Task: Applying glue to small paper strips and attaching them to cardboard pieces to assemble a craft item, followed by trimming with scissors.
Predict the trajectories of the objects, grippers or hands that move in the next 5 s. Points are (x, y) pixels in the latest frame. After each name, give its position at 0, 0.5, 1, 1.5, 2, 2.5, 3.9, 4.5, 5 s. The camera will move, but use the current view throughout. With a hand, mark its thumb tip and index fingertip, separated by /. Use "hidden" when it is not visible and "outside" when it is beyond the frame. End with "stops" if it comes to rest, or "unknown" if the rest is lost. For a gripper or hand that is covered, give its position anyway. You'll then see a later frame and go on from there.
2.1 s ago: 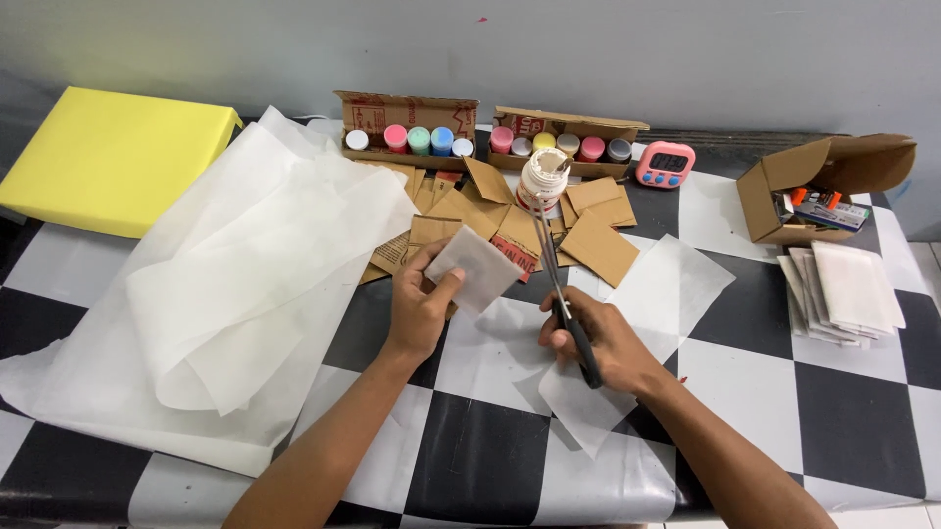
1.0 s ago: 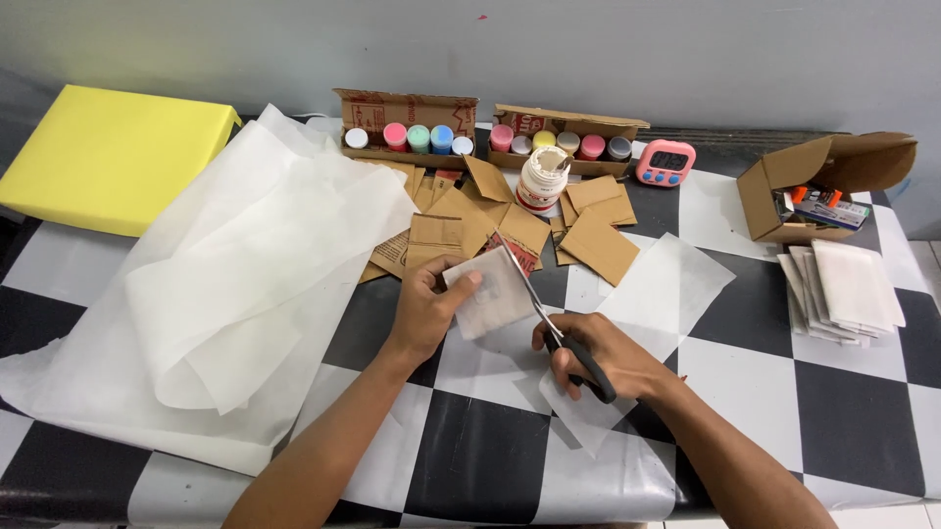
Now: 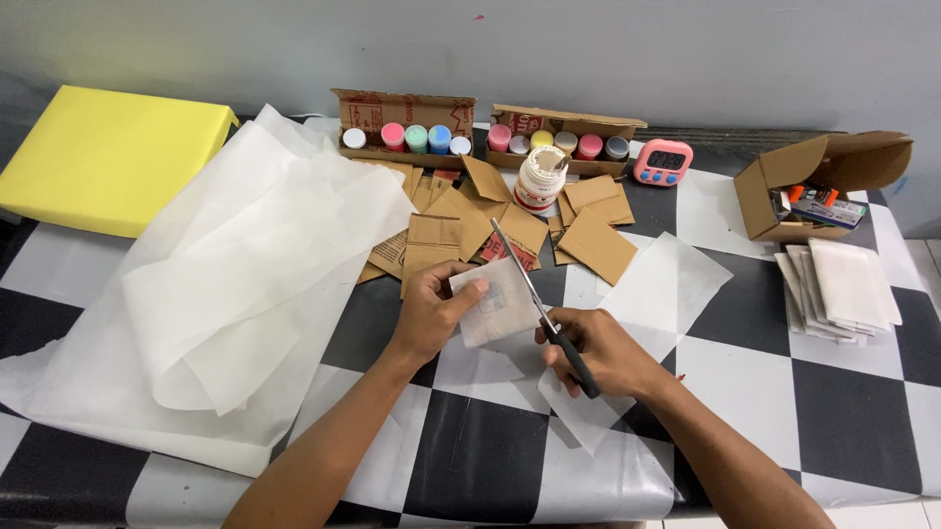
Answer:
black-handled scissors: (545, 317) (581, 291) (575, 282) (545, 315) (544, 321) (542, 318) (544, 313) (583, 278) (580, 300)
white paper-covered cardboard square: (496, 301) (483, 279) (480, 249) (460, 247) (476, 260) (477, 261) (490, 274) (455, 247) (501, 301)
left hand: (491, 284)/(490, 278) (467, 269)/(466, 243) (469, 271)/(459, 248) (466, 266)/(465, 257) (482, 278)/(478, 277) (483, 278)/(479, 282) (497, 289)/(491, 290) (461, 265)/(457, 269) (479, 287)/(487, 290)
right hand: (530, 359)/(539, 357) (548, 325)/(550, 298) (561, 311)/(543, 301) (530, 351)/(531, 337) (526, 354)/(530, 341) (524, 361)/(531, 346) (523, 350)/(533, 349) (581, 329)/(588, 284) (618, 326)/(605, 282)

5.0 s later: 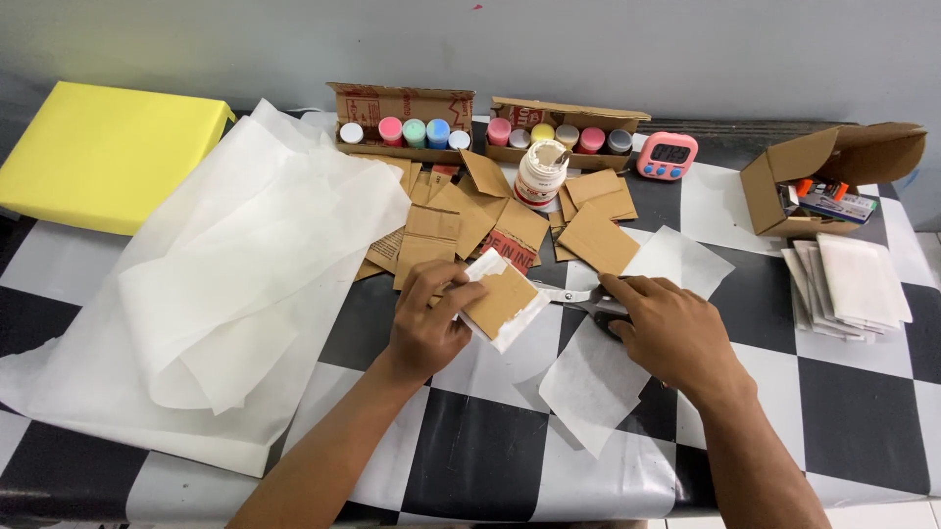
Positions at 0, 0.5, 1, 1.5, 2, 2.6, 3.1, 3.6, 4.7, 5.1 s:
black-handled scissors: (581, 298) (583, 298) (583, 298) (583, 298) (583, 298) (573, 296) (723, 248) (711, 259) (724, 269) (724, 269)
white paper-covered cardboard square: (500, 300) (520, 312) (756, 232) (875, 273) stops
translucent white paper strip: (609, 364) (609, 364) (609, 364) (609, 364) (609, 364) (612, 358) (626, 344) (619, 354) (566, 379) (554, 383)
brown cardboard rectangle: (598, 241) (598, 241) (598, 241) (598, 241) (598, 241) (598, 241) (598, 241) (598, 241) (616, 233) (657, 229)
left hand: (477, 285)/(485, 289) (491, 295)/(508, 295) (493, 304)/(489, 270) (498, 299)/(506, 267) (502, 292)/(508, 286) (531, 338)/(514, 349) (537, 357)/(552, 339) (525, 363)/(548, 350) (534, 385)/(555, 367) (528, 367)/(550, 333)
right hand: (619, 325)/(606, 280) (547, 338)/(545, 347) (796, 234)/(816, 216) (938, 274)/(919, 263) (798, 230)/(792, 220) (585, 311)/(594, 298) (720, 264)/(734, 259) (711, 276)/(725, 271) (635, 245)/(635, 248) (668, 245)/(679, 243)

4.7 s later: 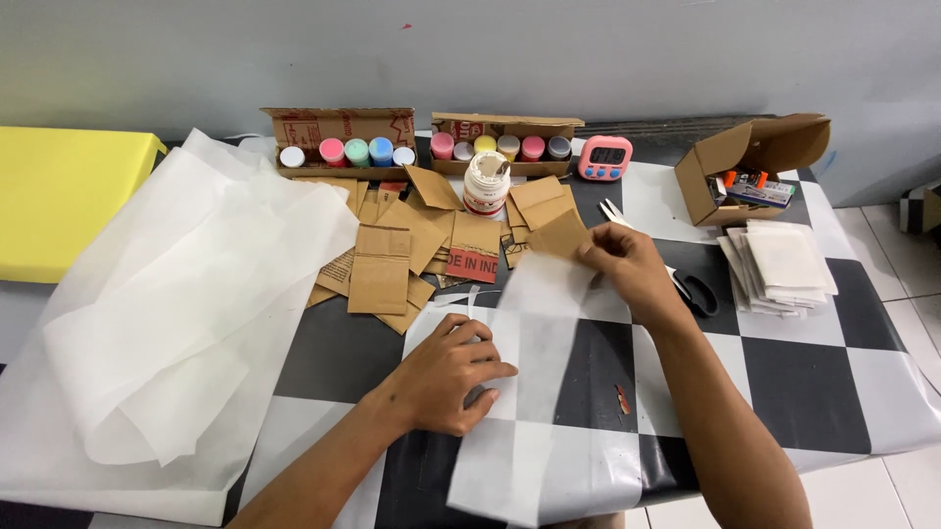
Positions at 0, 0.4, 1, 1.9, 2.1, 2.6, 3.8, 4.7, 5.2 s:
translucent white paper strip: (525, 385) (514, 390) (509, 406) (509, 406) (501, 403) stops
brown cardboard rectangle: (560, 237) (596, 231) (521, 325) (513, 316) (515, 316) (522, 323) (517, 304) (519, 305) (519, 312)
left hand: (494, 395)/(513, 375) (488, 377)/(506, 341) (485, 358)/(491, 309) (467, 325)/(453, 300) (469, 339)/(467, 303) (483, 349)/(471, 310) (515, 351)/(510, 345) (488, 363)/(483, 297) (487, 363)/(476, 298)
right hand: (579, 247)/(580, 250) (609, 245)/(619, 242) (549, 344)/(546, 298) (531, 356)/(519, 293) (527, 360)/(523, 288) (540, 351)/(532, 291) (538, 342)/(537, 285) (540, 345)/(541, 283) (544, 354)/(541, 294)

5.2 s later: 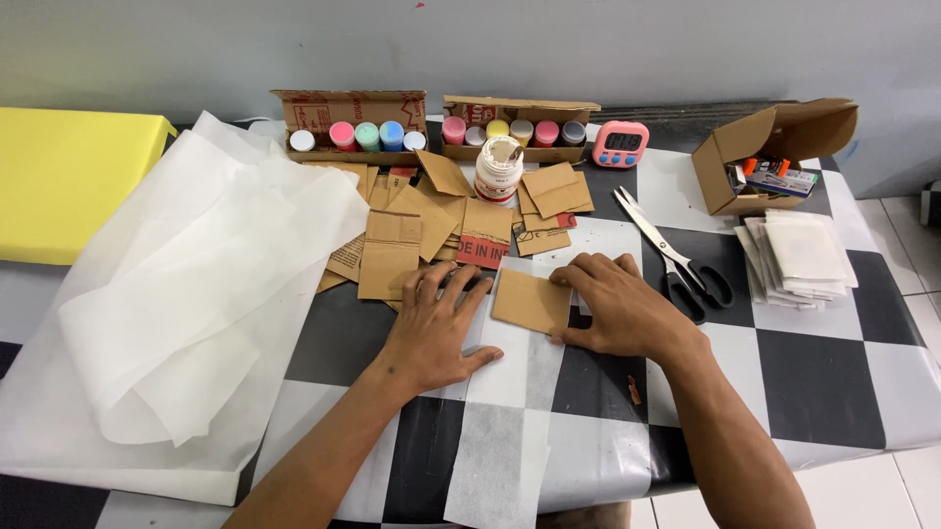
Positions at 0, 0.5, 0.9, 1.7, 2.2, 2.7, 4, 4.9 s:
brown cardboard rectangle: (531, 301) (530, 306) (531, 306) (532, 307) (532, 307) (533, 302) (504, 316) (507, 309)
left hand: (497, 352)/(487, 286) (500, 350)/(486, 285) (501, 352)/(498, 301) (501, 350)/(500, 307) (502, 352)/(501, 306) (505, 343)/(505, 292) (498, 294)/(480, 326) (504, 297)/(480, 327)
right hand: (555, 344)/(554, 284) (554, 344)/(552, 288) (553, 345)/(552, 288) (575, 275)/(570, 274) (567, 295)/(558, 288) (562, 292)/(563, 261) (537, 316)/(532, 265) (539, 311)/(537, 258)

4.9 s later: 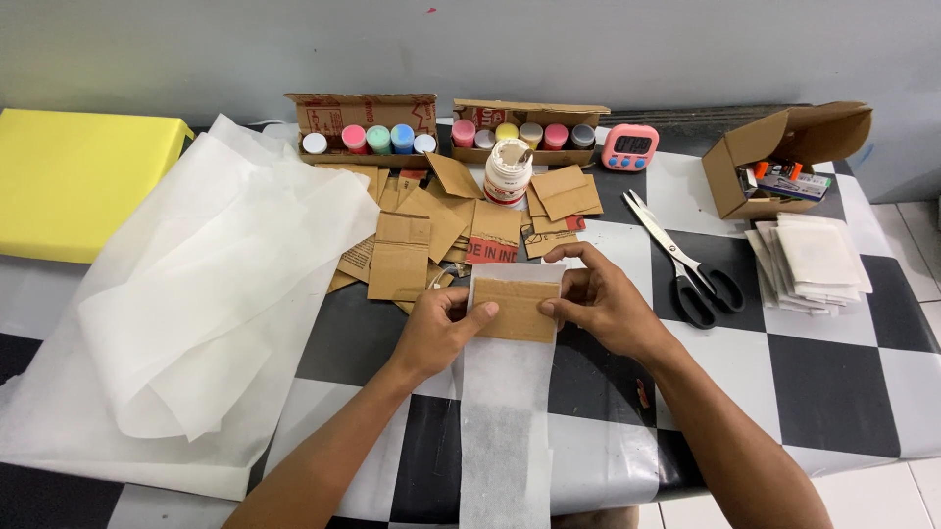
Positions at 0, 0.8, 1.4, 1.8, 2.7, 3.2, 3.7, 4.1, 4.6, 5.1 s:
black-handled scissors: (679, 256) (676, 253) (676, 255) (676, 258) (583, 310) (563, 331) stops
translucent white paper strip: (509, 394) (469, 350) (466, 347) (468, 348) (463, 350) (464, 365) stops
brown cardboard rectangle: (515, 310) (460, 259) (455, 258) (457, 260) (457, 263) (471, 279) stops
left hand: (511, 298)/(487, 327) (442, 263)/(419, 287) (436, 262)/(413, 287) (438, 263)/(418, 287) (436, 264)/(441, 267) (456, 272)/(460, 277) (459, 275)/(460, 283) stops
right hand: (546, 312)/(544, 260) (705, 298)/(692, 272) (722, 305)/(705, 264) (702, 306)/(694, 270) (616, 360)/(593, 300) (590, 381)/(569, 326) (586, 382)/(562, 332) stops

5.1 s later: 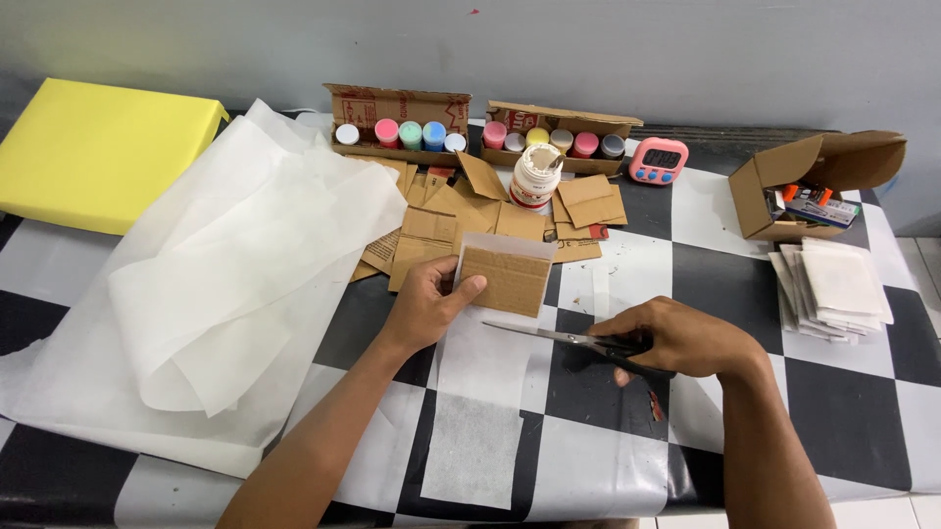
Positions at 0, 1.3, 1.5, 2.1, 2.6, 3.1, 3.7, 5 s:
black-handled scissors: (581, 339) (570, 343) (568, 344) (562, 343) (560, 342) (558, 340) (557, 339) (609, 303)
translucent white paper strip: (484, 367) (488, 376) (485, 376) (492, 379) (493, 381) (489, 388) (473, 417) (473, 417)
brown cardboard rectangle: (504, 281) (510, 287) (511, 285) (516, 290) (521, 293) (517, 287) (522, 290) (464, 234)
left hand: (490, 274)/(483, 287) (500, 279)/(491, 294) (500, 277)/(493, 291) (506, 281)/(499, 294) (511, 285)/(501, 300) (506, 284)/(502, 287) (510, 284)/(506, 290) (444, 242)/(449, 236)
right hand: (602, 384)/(582, 342) (596, 384)/(574, 342) (594, 389)/(569, 347) (583, 392)/(561, 341) (576, 385)/(556, 339) (582, 382)/(560, 340) (577, 384)/(558, 341) (648, 327)/(620, 298)

